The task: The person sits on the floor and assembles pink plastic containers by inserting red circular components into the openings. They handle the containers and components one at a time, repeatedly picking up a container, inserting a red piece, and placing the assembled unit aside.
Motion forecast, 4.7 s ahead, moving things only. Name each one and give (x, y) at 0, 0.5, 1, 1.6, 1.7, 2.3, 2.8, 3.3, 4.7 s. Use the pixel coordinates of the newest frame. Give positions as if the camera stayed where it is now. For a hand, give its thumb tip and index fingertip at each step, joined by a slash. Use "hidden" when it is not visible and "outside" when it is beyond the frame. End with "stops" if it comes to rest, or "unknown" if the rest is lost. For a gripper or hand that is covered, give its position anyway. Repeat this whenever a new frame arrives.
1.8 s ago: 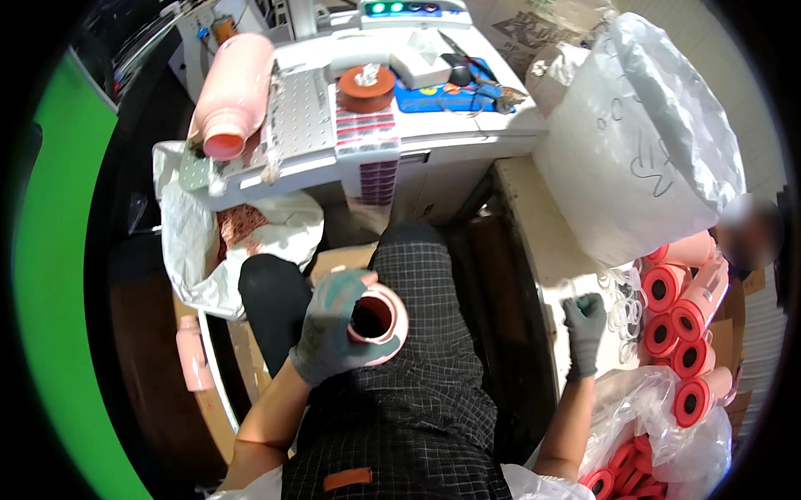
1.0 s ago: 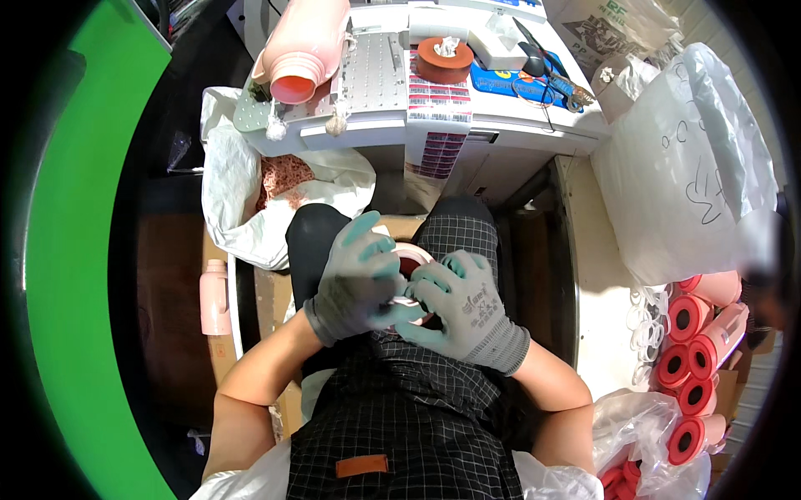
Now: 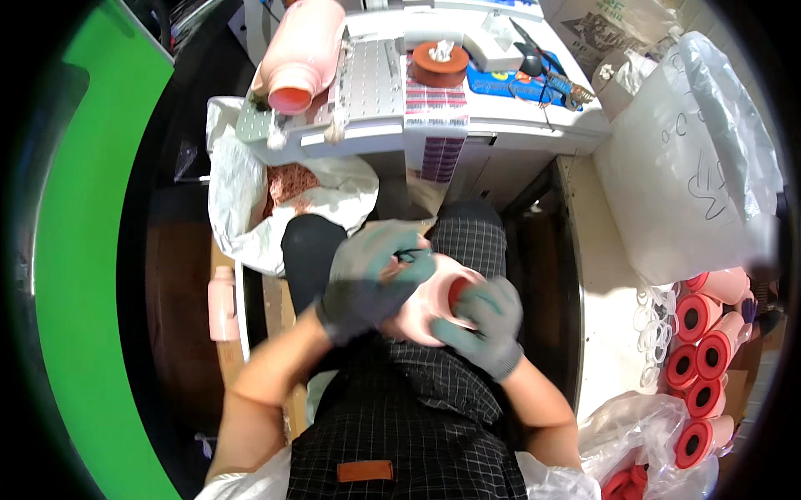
pink plastic jug with handle: (432, 297) (520, 268) (511, 265) (509, 264) (510, 263) (518, 266) (519, 259) (505, 149) (302, 50)
pink plastic jug with handle: (302, 52) (302, 52) (302, 52) (302, 52) (302, 52) (302, 52) (302, 52) (299, 51) (339, 325)
small red and grey sticker: hidden hidden hidden hidden hidden (488, 231) (505, 220) (486, 82) hidden
left hand: (426, 283)/(418, 248) (439, 159)/(426, 121) (409, 117)/(404, 106) (408, 118)/(401, 111) (408, 120)/(401, 113) (482, 226)/(482, 227) (401, 215)/(373, 198) (290, 116)/(292, 83) (292, 297)/(315, 241)
right hand: (437, 322)/(462, 314) (581, 335)/(557, 306) (514, 345)/(565, 306) (509, 344)/(563, 311) (508, 344)/(563, 312) (498, 343)/(562, 317) (520, 334)/(571, 301) (550, 242)/(585, 198) (471, 280)/(501, 240)

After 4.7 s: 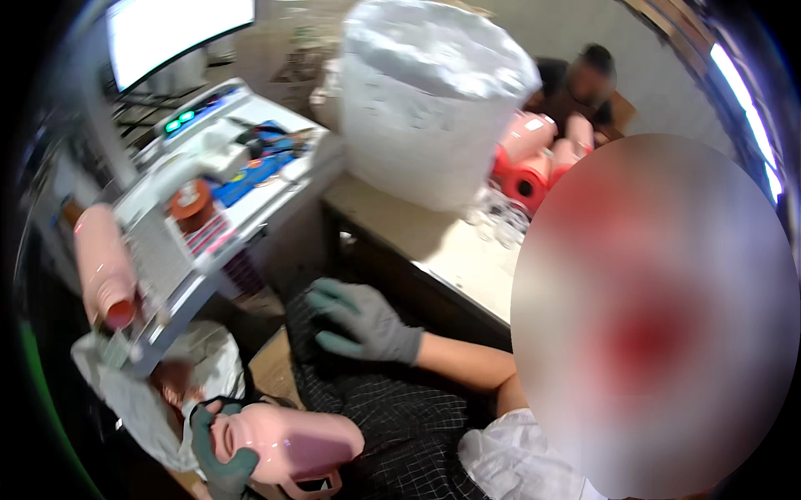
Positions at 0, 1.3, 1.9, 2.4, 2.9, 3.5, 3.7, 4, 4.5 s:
pink plastic jug with handle: (290, 445) (324, 354) (322, 356) (319, 343) (356, 338) (412, 309) (459, 302) (575, 148) (567, 129)
red circular base cap: hidden (446, 260) (370, 302) (378, 273) (398, 263) (458, 251) (485, 247) (551, 178) (546, 157)
left hand: (241, 453)/(217, 402) (274, 375)/(279, 362) (263, 390)/(271, 375) (248, 399)/(238, 386) (301, 413)/(271, 392) (348, 390)/(318, 346) (412, 384)/(390, 327) (394, 367)/(364, 318) (332, 364)/(309, 335)
right hand: (330, 337)/(318, 295) (455, 280)/(454, 252) (388, 327)/(373, 288) (399, 279)/(376, 270) (411, 274)/(396, 264) (465, 273)/(454, 256) (497, 264)/(478, 250) (563, 181)/(555, 167) (560, 113)/(549, 108)

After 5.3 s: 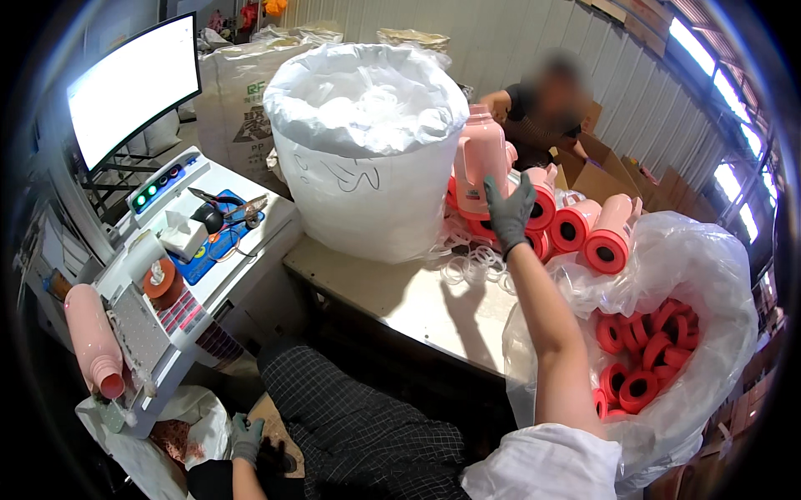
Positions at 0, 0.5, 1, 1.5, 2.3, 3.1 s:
pink plastic jug with handle: (481, 160) (481, 161) (484, 138) (472, 142) (485, 170) (485, 170)
red circular base cap: (477, 212) (480, 212) (476, 175) (467, 166) (464, 188) (464, 188)
left hand: (262, 421)/(246, 415) (275, 431)/(260, 425) (278, 437)/(263, 432) (281, 442)/(267, 438) (281, 439)/(268, 437) (287, 439)/(270, 432)
right hand: (494, 178)/(525, 176) (499, 200)/(489, 197) (508, 160)/(487, 155) (463, 165)/(454, 165) (429, 217)/(441, 200) (329, 411)/(317, 389)

